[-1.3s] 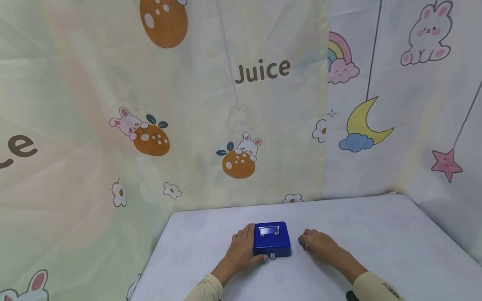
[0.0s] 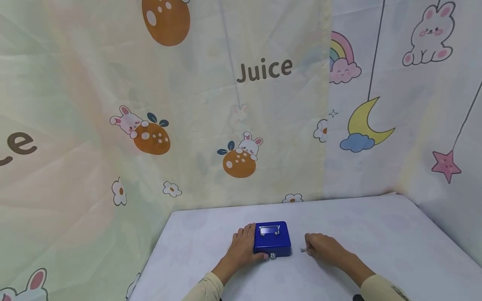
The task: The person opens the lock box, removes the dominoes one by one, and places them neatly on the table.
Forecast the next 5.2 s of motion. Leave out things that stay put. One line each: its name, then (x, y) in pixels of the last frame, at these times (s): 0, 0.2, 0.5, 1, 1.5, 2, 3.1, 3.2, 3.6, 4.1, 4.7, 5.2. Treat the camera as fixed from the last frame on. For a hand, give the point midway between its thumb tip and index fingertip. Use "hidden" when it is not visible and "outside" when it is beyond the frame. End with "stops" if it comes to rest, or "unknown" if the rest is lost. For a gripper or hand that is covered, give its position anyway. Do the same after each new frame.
small silver keys on a ring: (305, 249) (305, 250) (305, 249) (306, 250) (308, 253) (310, 256) (285, 261) (284, 261) (282, 262) (276, 261) stops
right hand: (311, 253) (311, 254) (310, 253) (309, 255) (314, 260) (314, 262) (290, 267) (288, 267) (285, 269) (283, 269) (281, 268) (279, 268)

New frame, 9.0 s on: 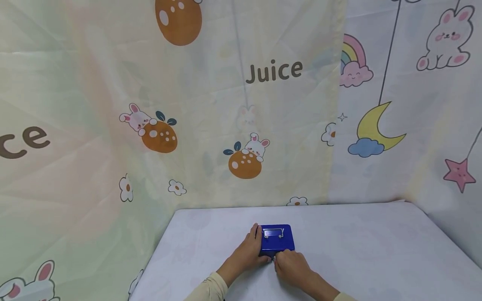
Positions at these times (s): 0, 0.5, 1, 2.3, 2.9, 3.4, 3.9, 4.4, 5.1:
right hand: (280, 269) (282, 269) (283, 269) (283, 272) (283, 271) (287, 270) (288, 261) (293, 249) (294, 249)

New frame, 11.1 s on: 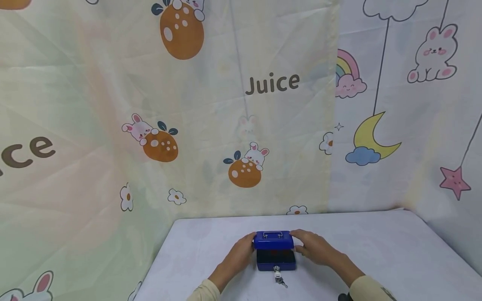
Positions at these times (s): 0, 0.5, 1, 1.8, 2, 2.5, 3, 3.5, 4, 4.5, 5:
right hand: (293, 244) (294, 242) (293, 239) (292, 236) (291, 235) (292, 233) (291, 233) (291, 233) (292, 233) (295, 237) (287, 239)

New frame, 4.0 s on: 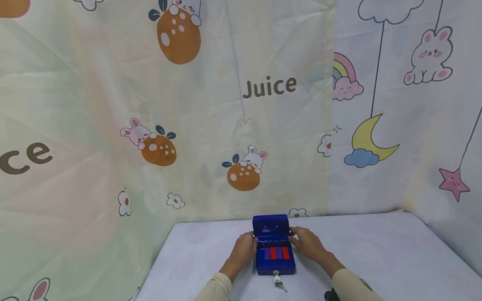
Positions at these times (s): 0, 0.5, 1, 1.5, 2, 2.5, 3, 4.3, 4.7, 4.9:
left hand: (258, 240) (257, 240) (263, 248) (270, 254) (269, 257) stops
right hand: (291, 236) (294, 240) (286, 242) (275, 248) (271, 253) (269, 258) (267, 259) (261, 262) stops

